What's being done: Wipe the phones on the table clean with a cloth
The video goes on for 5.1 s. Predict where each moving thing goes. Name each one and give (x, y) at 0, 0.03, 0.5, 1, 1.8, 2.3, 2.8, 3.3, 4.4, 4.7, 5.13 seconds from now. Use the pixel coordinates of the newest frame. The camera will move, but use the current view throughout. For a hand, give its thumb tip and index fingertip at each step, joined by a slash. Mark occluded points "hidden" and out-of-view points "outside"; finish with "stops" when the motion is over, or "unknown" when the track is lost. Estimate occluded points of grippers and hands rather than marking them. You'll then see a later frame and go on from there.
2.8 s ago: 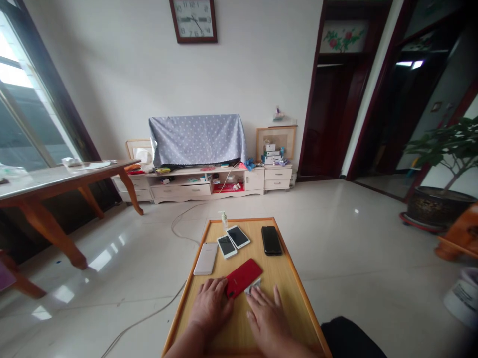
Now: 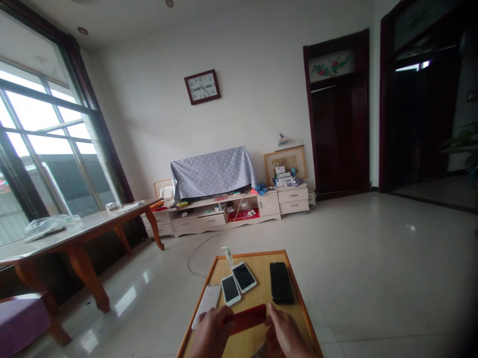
red smartphone: (246, 319) (247, 318) (266, 312) (279, 288) (279, 284) (280, 281) stops
small grey-white cloth: (261, 351) (261, 351) (261, 351) (261, 351) (261, 351) (261, 351) (261, 351) (261, 351) (261, 351) (261, 351) (252, 357)
left hand: (231, 321)/(235, 321) (231, 321)/(235, 321) (255, 310)/(257, 311) (268, 298)/(264, 293) unknown
right hand: (270, 301)/(265, 324) (272, 300)/(267, 327) (287, 309)/(283, 325) (293, 299)/(293, 305) (289, 289)/(288, 299) (291, 290)/(287, 297) (288, 288)/(288, 296) (288, 290)/(287, 296) (287, 286)/(289, 286) (262, 330)/(261, 336) (257, 357)/outside

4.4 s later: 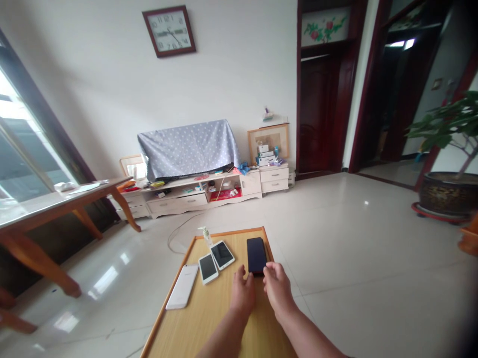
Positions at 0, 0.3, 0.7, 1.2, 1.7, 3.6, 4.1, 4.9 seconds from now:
white smartphone with black screen: (208, 267) (208, 267) (205, 270) (206, 288) (208, 300) hidden hidden (208, 339)
small grey-white cloth: (230, 345) (230, 345) (223, 342) (228, 332) (230, 334) hidden hidden (213, 344)
left hand: (249, 274)/(243, 267) (226, 287)/(226, 280) (214, 294)/(209, 279) (211, 322)/(208, 307) (206, 332)/(195, 315) unknown
right hand: (261, 268)/(264, 266) (233, 316)/(231, 322) (227, 340)/(222, 344) (238, 331)/(232, 335) (239, 330)/(233, 334) unknown

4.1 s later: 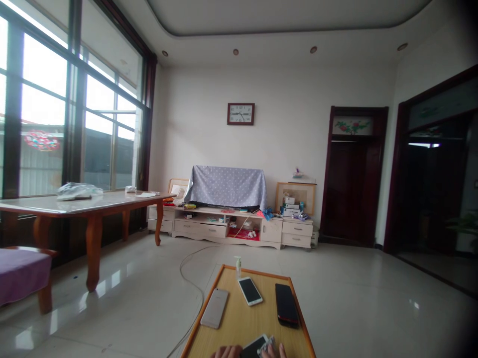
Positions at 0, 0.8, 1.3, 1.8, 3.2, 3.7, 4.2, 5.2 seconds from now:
small grey-white cloth: hidden (269, 344) (258, 348) (260, 351) (256, 349) (259, 340) (268, 332) (275, 341)

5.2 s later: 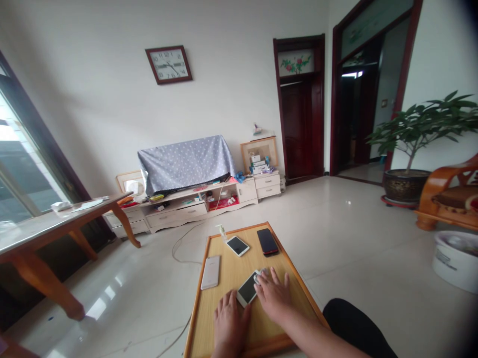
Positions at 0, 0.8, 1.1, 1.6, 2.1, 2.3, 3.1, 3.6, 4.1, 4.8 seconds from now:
small grey-white cloth: (258, 277) (256, 286) (256, 286) (262, 281) (259, 281) (252, 288) (252, 287) (246, 287) (241, 288) (243, 284)
right hand: (257, 285)/(254, 279) (253, 297)/(248, 291) (254, 296)/(250, 289) (259, 288)/(256, 284) (257, 288)/(253, 287) (250, 298)/(246, 293) (248, 294)/(244, 290) (244, 295)/(238, 292) (239, 297)/(232, 294) (240, 293)/(235, 294)

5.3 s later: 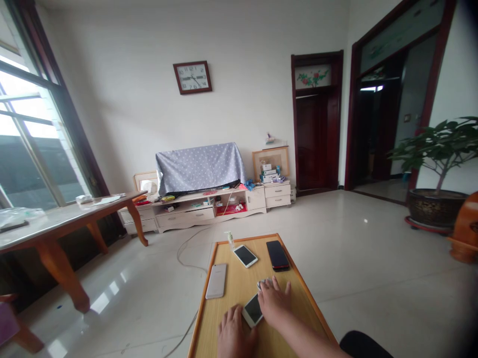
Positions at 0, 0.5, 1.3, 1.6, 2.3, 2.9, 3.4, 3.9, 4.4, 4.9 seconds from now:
small grey-white cloth: (264, 285) (260, 289) (253, 305) (263, 298) (256, 312) (262, 312) (261, 303) (251, 315) (257, 309) (264, 301)
right hand: (262, 292)/(257, 286) (256, 300)/(250, 292) (252, 320)/(248, 308) (254, 314)/(254, 303) (254, 329)/(250, 318) (268, 328)/(257, 319) (267, 302)/(261, 300) (259, 322)/(250, 323) (261, 321)/(253, 310) (260, 313)/(259, 304)

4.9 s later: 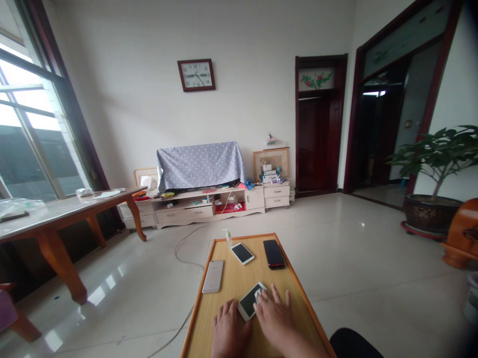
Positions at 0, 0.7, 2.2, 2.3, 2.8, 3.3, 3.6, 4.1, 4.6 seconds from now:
small grey-white cloth: (259, 295) (249, 308) (245, 295) (242, 298) (258, 289) (261, 288) (248, 304) (250, 304) (251, 300)
right hand: (255, 306)/(254, 298) (249, 317)/(244, 310) (245, 300)/(240, 296) (241, 303)/(235, 300) (257, 297)/(255, 287) (259, 299)/(257, 292) (250, 315)/(243, 309) (252, 316)/(246, 308) (251, 311)/(247, 301)

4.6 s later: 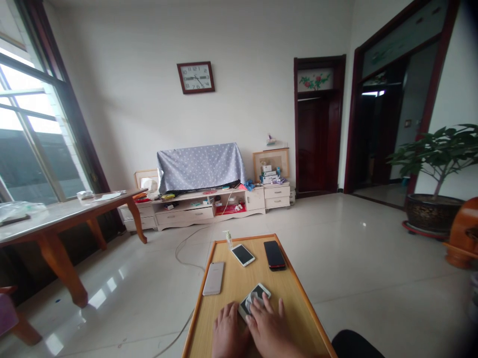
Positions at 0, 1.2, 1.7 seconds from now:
small grey-white cloth: (252, 302) (242, 298) (255, 296)
right hand: (251, 313)/(248, 303) (240, 304)/(235, 303) (252, 309)/(249, 302)

